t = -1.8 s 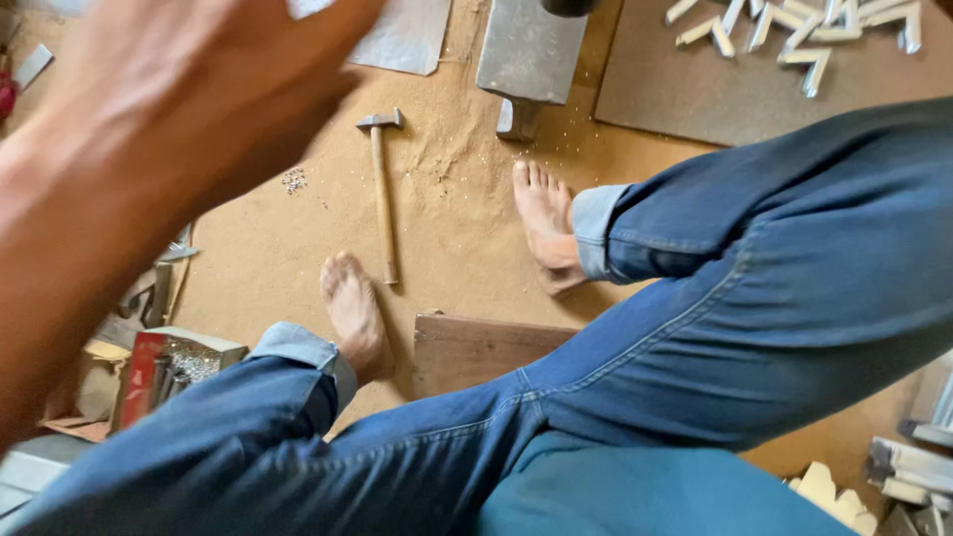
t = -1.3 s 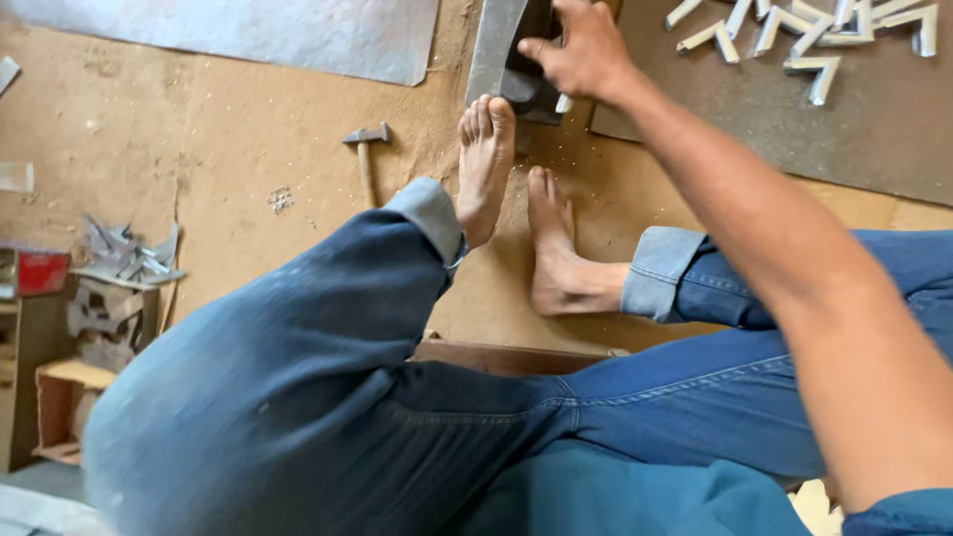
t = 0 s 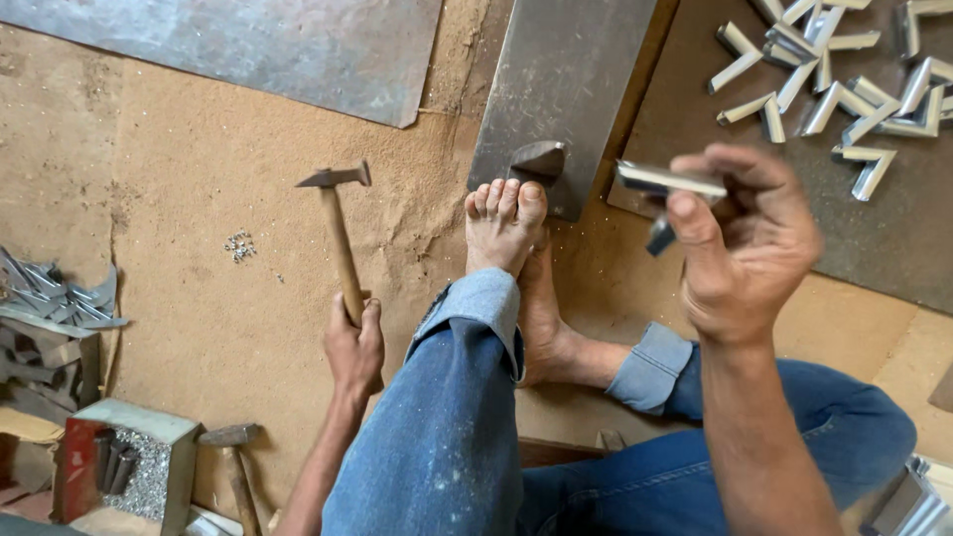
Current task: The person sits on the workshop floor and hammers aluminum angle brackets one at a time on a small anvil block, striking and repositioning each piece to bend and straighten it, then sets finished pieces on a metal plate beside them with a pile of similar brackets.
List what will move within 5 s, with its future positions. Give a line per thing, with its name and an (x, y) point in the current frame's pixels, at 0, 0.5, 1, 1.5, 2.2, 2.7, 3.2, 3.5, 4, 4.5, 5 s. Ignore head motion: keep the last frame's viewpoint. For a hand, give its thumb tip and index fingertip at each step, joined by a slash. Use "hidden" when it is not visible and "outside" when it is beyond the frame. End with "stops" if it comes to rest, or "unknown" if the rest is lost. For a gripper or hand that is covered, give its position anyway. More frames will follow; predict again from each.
wooden-handled hammer: (340, 238) (392, 234) (391, 232) (464, 183) (480, 193) (352, 223) (414, 322) (473, 254) (444, 324) (329, 233) (374, 247)
aluminum angle bracket: (667, 186) (558, 156) (555, 151) (541, 147) (505, 134) (647, 85) (547, 137) (514, 138) (536, 131) (512, 134) (533, 135)
left hand: (374, 302)/(369, 303) (375, 305)/(352, 283) (381, 299)/(354, 271) (407, 272)/(381, 241) (424, 220)/(403, 215) (383, 258)/(378, 257) (392, 300)/(371, 272) (425, 270)/(397, 240) (399, 244)/(374, 231) (348, 284)/(341, 290) (378, 295)/(376, 305)
right hand: (672, 202)/(699, 164) (523, 171)/(540, 123) (528, 163)/(554, 116) (523, 163)/(537, 122) (511, 157)/(526, 120) (628, 92)/(632, 55) (529, 157)/(518, 132) (530, 192)/(516, 147) (509, 142)/(520, 104) (681, 216)/(676, 206) (494, 184)/(568, 58)

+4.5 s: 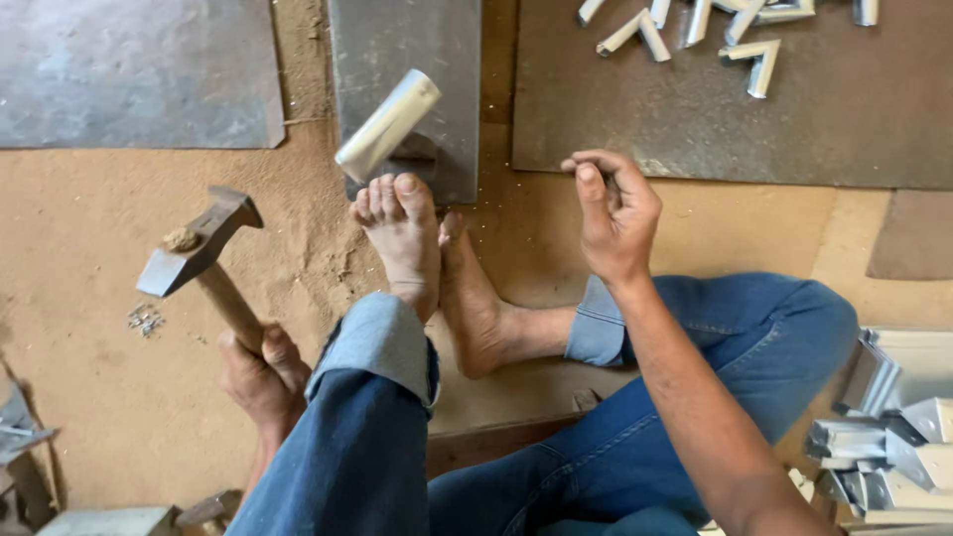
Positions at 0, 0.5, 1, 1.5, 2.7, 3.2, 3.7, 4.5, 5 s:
wooden-handled hammer: (220, 286) (293, 277) (299, 290) (319, 289) (356, 188) (351, 173) (272, 239) (242, 242) (337, 204)
aluminum angle bracket: (387, 125) (380, 131) (592, 243) (560, 210) stops
aluminum angle bracket: (637, 30) (637, 30) (637, 30) (632, 49) (354, 127) (341, 127) (338, 149) (343, 140) (310, 150)
left hand: (273, 326)/(270, 333) (318, 323)/(321, 332) (407, 187)/(397, 184) (337, 330)/(340, 335) (309, 285)/(273, 284) (307, 232)/(293, 229) (312, 273)/(312, 278) (287, 291)/(285, 297) (302, 292)/(264, 285)
right hand: (584, 165)/(578, 155) (336, 204)/(356, 43) (563, 240)/(572, 181) (641, 43)/(653, 27) (371, 142)/(368, 115) (376, 155)/(370, 109) (378, 118)/(383, 62) (370, 149)/(370, 105) (369, 153)/(354, 116)

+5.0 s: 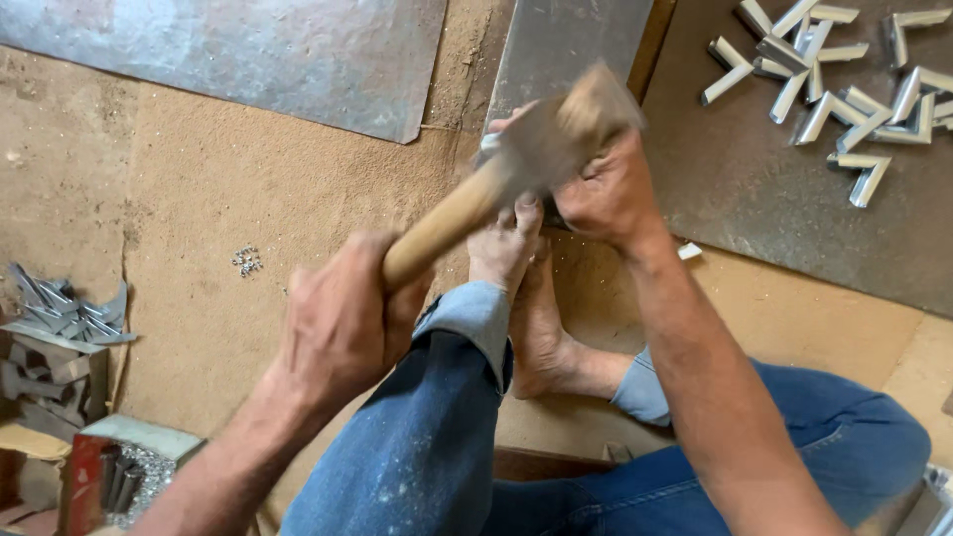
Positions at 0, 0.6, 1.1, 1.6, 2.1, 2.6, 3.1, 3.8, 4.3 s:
wooden-handled hammer: (476, 197) (473, 208) (348, 242) (408, 234) (382, 222) (476, 197) (457, 184) (403, 220) (388, 209)
aluminum angle bracket: (494, 143) (515, 125) (660, 249) (634, 291) stops
aluminum angle bracket: (730, 70) (730, 70) (730, 70) (667, 117) (684, 102) (511, 120) (494, 139) (524, 136) (578, 82)
left hand: (425, 262)/(395, 247) (437, 232)/(423, 225) (382, 270)/(369, 276) (408, 279)/(406, 271) (400, 269)/(391, 276) (440, 268)/(421, 245) (415, 271)/(396, 251) (413, 244)/(402, 244) (402, 249)/(396, 254)
right hand: (514, 162)/(511, 129) (518, 148)/(519, 114) (675, 174)/(693, 162) (692, 124)/(702, 100) (675, 128)/(695, 115) (550, 139)/(549, 117) (514, 155)/(509, 130) (517, 125)/(539, 80) (574, 119)/(572, 83)

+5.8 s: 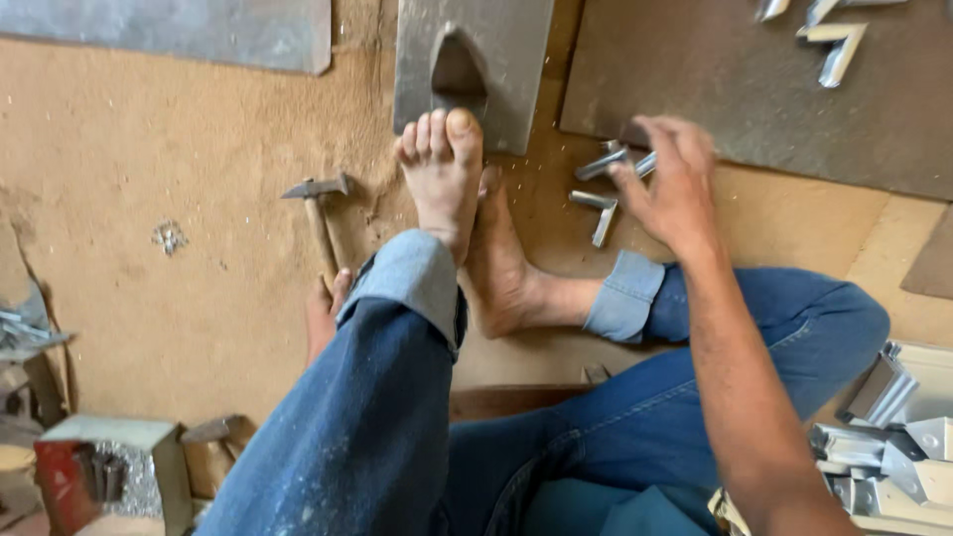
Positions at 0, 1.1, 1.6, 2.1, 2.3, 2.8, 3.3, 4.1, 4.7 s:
wooden-handled hammer: (322, 235) (323, 232) (320, 227) (332, 236) (329, 232) (325, 229) (355, 120) (295, 182) (363, 184)
aluminum angle bracket: (605, 161) (595, 139) stops
aluminum angle bracket: hidden hidden hidden hidden outside (468, 32) (471, 45) outside (402, 61)
left hand: (344, 273)/(343, 289) (346, 273)/(342, 279) (436, 153)/(428, 148) (352, 277)/(352, 291) (345, 271)/(348, 288) (330, 271)/(290, 240) (338, 213)/(313, 190) (332, 227)/(329, 235) (323, 232)/(297, 218)
right hand: (622, 164)/(643, 128) (501, 287)/(517, 242) (676, 45)/(700, 70) unknown

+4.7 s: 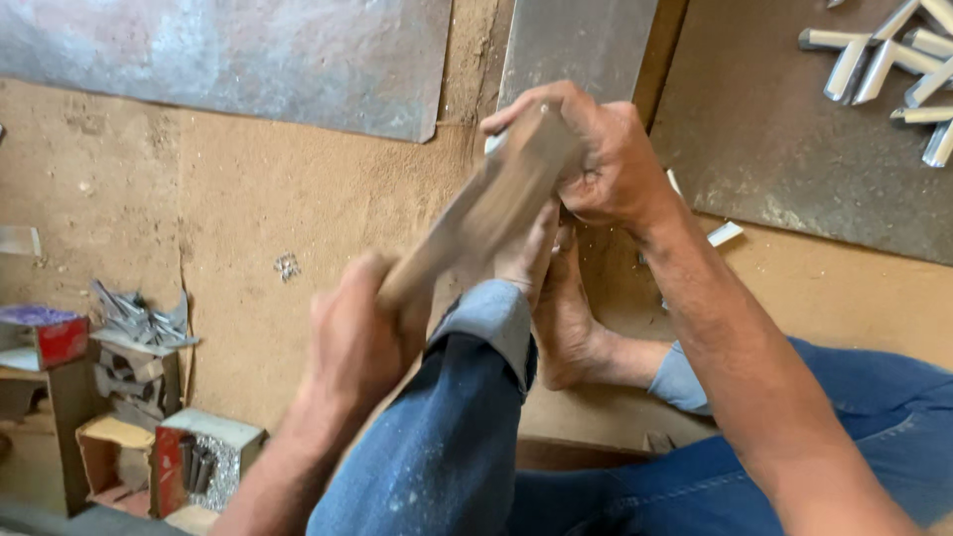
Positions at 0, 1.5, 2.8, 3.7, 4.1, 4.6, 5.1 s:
wooden-handled hammer: (454, 238) outside (467, 194) (378, 248) (425, 378) (465, 212) (392, 226)
aluminum angle bracket: (499, 141) (674, 183) stops
aluminum angle bracket: hidden (807, 7) (491, 140) (683, 95) (528, 136) (506, 132) (570, 127)
left hand: (417, 275)/(398, 262) outside (431, 269)/(409, 248) (394, 309)/(392, 302) (410, 322)/(397, 313) (417, 275)/(384, 260) (412, 251)/(405, 238)
right hand: (514, 162)/(520, 113) (793, 12)/outside (509, 174)/(518, 124) (586, 95)/(592, 51) (525, 166)/(531, 119) (517, 151)/(531, 93) (619, 124)/(640, 80)

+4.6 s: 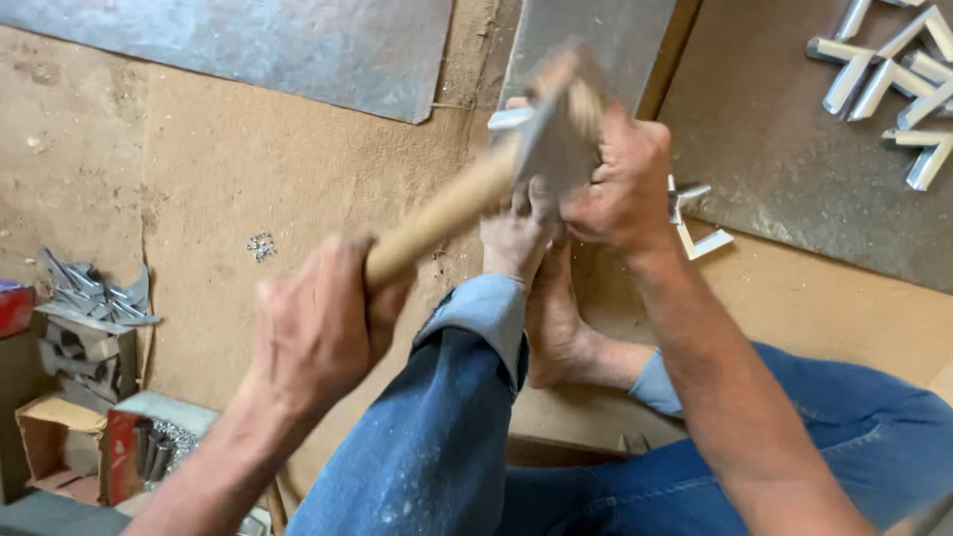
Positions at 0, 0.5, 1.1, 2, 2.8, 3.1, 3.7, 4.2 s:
wooden-handled hammer: (462, 201) (380, 209) (365, 191) (445, 314) (460, 199) (391, 208) (384, 222) (405, 315)
aluminum angle bracket: (514, 119) (583, 120) (655, 105) (655, 105) (655, 105) (655, 105) (655, 105) hidden
aluminum angle bracket: hidden hidden (827, 53) (532, 124) (523, 116) (529, 123) (715, 72) (573, 93)
left hand: (407, 264)/(372, 246) (399, 237)/(392, 223) (397, 242)/(395, 248) (424, 288)/(398, 265) (431, 212)/(416, 208) (412, 248)/(403, 238) (402, 257)/(390, 245) (406, 281)/(387, 263)
right hand: (525, 141)/(545, 80) (637, 120)/(662, 76) (815, 66)/(861, 26) (512, 171)/(515, 120) (522, 144)/(515, 92) (536, 151)/(563, 72) (648, 120)/(676, 38) (530, 140)/(544, 95)

